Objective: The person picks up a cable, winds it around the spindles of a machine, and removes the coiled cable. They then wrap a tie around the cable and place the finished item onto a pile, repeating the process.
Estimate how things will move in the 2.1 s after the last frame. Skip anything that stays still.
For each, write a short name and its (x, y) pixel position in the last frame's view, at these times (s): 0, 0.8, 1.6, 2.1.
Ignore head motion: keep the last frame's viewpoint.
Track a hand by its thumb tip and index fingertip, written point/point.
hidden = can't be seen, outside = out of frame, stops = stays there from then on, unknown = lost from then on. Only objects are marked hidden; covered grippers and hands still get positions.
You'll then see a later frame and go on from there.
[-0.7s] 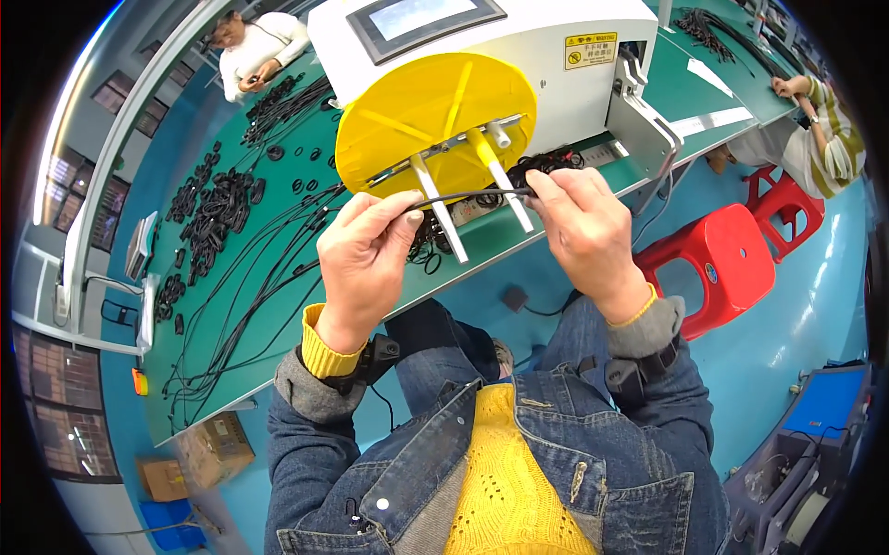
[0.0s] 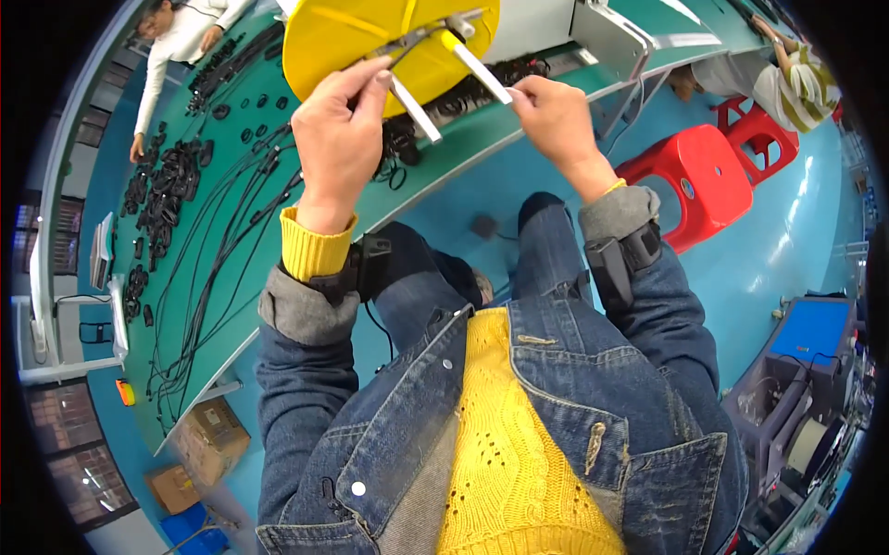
black cable: (421, 37) (413, 61) (443, 69) (444, 76)
left hand: (385, 79)/(384, 66) (360, 121)/(349, 102) (422, 108)/(421, 72) (421, 111)/(428, 71)
right hand: (506, 92)/(517, 98) (551, 159)/(555, 165) (529, 134)/(534, 135) (455, 109)/(455, 120)

